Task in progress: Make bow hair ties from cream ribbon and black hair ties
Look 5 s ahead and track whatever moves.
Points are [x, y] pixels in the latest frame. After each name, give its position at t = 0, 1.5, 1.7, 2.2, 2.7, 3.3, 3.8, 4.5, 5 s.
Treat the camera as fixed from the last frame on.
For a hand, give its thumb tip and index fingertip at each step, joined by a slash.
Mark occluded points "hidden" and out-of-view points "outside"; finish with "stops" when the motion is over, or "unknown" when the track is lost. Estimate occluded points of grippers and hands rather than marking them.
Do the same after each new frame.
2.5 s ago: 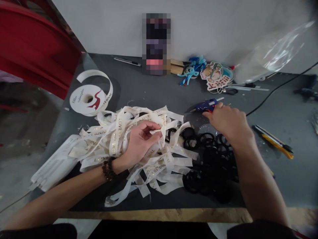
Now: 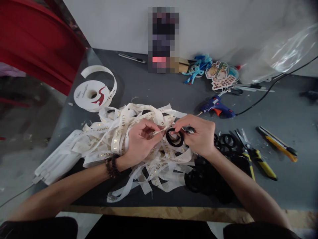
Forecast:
cream ribbon bow: [166, 127] [167, 125] [167, 125] [171, 126] [170, 125] [165, 123] [161, 121] [161, 122] [160, 120]
black hair tie: [174, 137] [176, 138] [176, 138] [176, 137] [172, 138] [159, 134] [156, 134] [158, 135] [158, 133]
left hand: [165, 131]/[158, 131] [162, 136]/[165, 136] [162, 135]/[165, 136] [166, 138]/[162, 132] [167, 134]/[161, 126] [165, 130]/[158, 119] [163, 129]/[154, 116] [164, 131]/[149, 120] [165, 130]/[151, 117]
right hand: [175, 127]/[175, 133] [171, 130]/[173, 123] [171, 130]/[170, 124] [172, 127]/[173, 125] [171, 127]/[172, 125] [174, 123]/[173, 120] [168, 128]/[171, 127] [169, 132]/[166, 131] [170, 133]/[166, 131]

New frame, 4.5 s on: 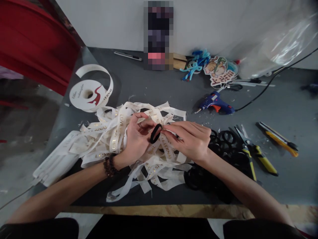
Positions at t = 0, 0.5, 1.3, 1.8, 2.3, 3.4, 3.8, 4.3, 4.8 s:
black hair tie: [156, 133] [156, 131] [158, 135] [158, 137] [158, 137] [161, 141] stops
left hand: [162, 130]/[146, 119] [162, 128]/[148, 116] [167, 135]/[146, 128] [169, 136]/[145, 128] [167, 136]/[145, 129] [167, 135]/[154, 130] [170, 141]/[156, 132] [166, 139]/[156, 132] [168, 136]/[154, 129]
right hand: [166, 130]/[164, 130] [168, 132]/[163, 129] [170, 129]/[167, 130] [170, 131]/[167, 133] [170, 129]/[167, 130] [188, 124]/[186, 135] [168, 136]/[163, 138] [170, 134]/[162, 134] [173, 122]/[173, 140]

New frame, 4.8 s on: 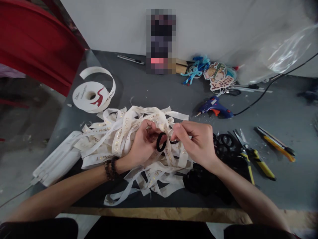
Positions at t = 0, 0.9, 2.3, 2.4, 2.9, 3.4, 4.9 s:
cream ribbon bow: [161, 124] [158, 126] [170, 140] [170, 140] [166, 132] [166, 134] [164, 128]
black hair tie: [161, 142] [161, 143] [168, 131] [168, 131] [165, 126] [164, 126] hidden
left hand: [168, 138]/[155, 131] [163, 137]/[147, 127] [168, 138]/[169, 136] [169, 139]/[170, 137] [163, 132]/[157, 128] [158, 126]/[153, 124] unknown
right hand: [174, 125]/[174, 143] [155, 151]/[163, 136] [169, 127]/[170, 125] [169, 127]/[170, 125] [177, 119]/[171, 122] [168, 129]/[168, 122] [173, 126]/[170, 127]

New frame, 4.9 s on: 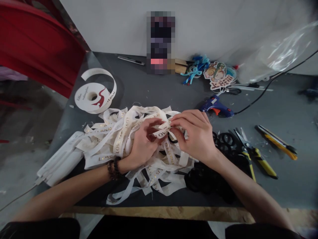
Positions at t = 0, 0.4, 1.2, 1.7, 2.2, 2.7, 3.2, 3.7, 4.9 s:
cream ribbon bow: [164, 127] [163, 126] [161, 133] [169, 106] [165, 84] stops
cream ribbon strip with gold lettering: hidden hidden hidden hidden hidden [170, 113] [168, 116] [160, 129] [163, 118]
right hand: [174, 126]/[171, 127] [168, 128]/[168, 130] [168, 135]/[166, 136] [173, 108]/[174, 110] [170, 78]/[170, 80] [173, 116]/[166, 110] [173, 114]/[171, 117] [160, 130]/[159, 126] [171, 125]/[167, 126]

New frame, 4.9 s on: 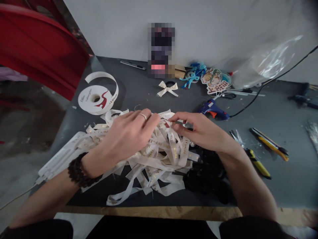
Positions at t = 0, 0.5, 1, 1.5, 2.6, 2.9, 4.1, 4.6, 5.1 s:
cream ribbon strip with gold lettering: [164, 119] [163, 131] [164, 133] [163, 135] [163, 124] [164, 123] [160, 128] [156, 135] [157, 133]
left hand: [150, 122]/[152, 126] [159, 133]/[159, 137] [161, 131]/[155, 134] [159, 134]/[159, 137] [155, 122]/[151, 118] [152, 123]/[149, 120] [150, 128]/[147, 132] [146, 133]/[144, 137] [134, 134]/[126, 141]
right hand: [171, 126]/[167, 127] [162, 134]/[159, 135] [165, 133]/[166, 136] [165, 135]/[167, 137] [176, 122]/[172, 124] [177, 119]/[184, 129] [168, 128]/[167, 129] [169, 132]/[167, 135] [179, 130]/[180, 133]

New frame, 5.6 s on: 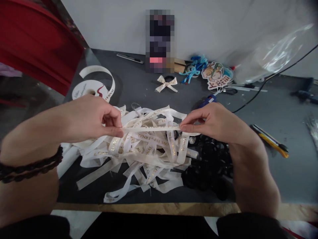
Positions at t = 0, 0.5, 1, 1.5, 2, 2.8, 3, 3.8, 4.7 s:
cream ribbon strip with gold lettering: [151, 129] [151, 127] [157, 136] [156, 136] [156, 134] [160, 129] [165, 130] [169, 141] [153, 134]
left hand: [122, 132]/[113, 133] [120, 126]/[110, 127] [147, 134]/[150, 121] [157, 139]/[156, 141] [134, 129]/[133, 139] [138, 127]/[132, 131] [136, 129]/[130, 137] [146, 144]/[147, 153] [139, 130]/[135, 137]
right hand: [179, 128]/[180, 130] [182, 129]/[182, 130] [170, 136]/[169, 141] [161, 135]/[160, 138] [168, 136]/[169, 138] [180, 130]/[182, 132] [191, 130]/[195, 132] [200, 123]/[192, 118] [162, 134]/[160, 135]

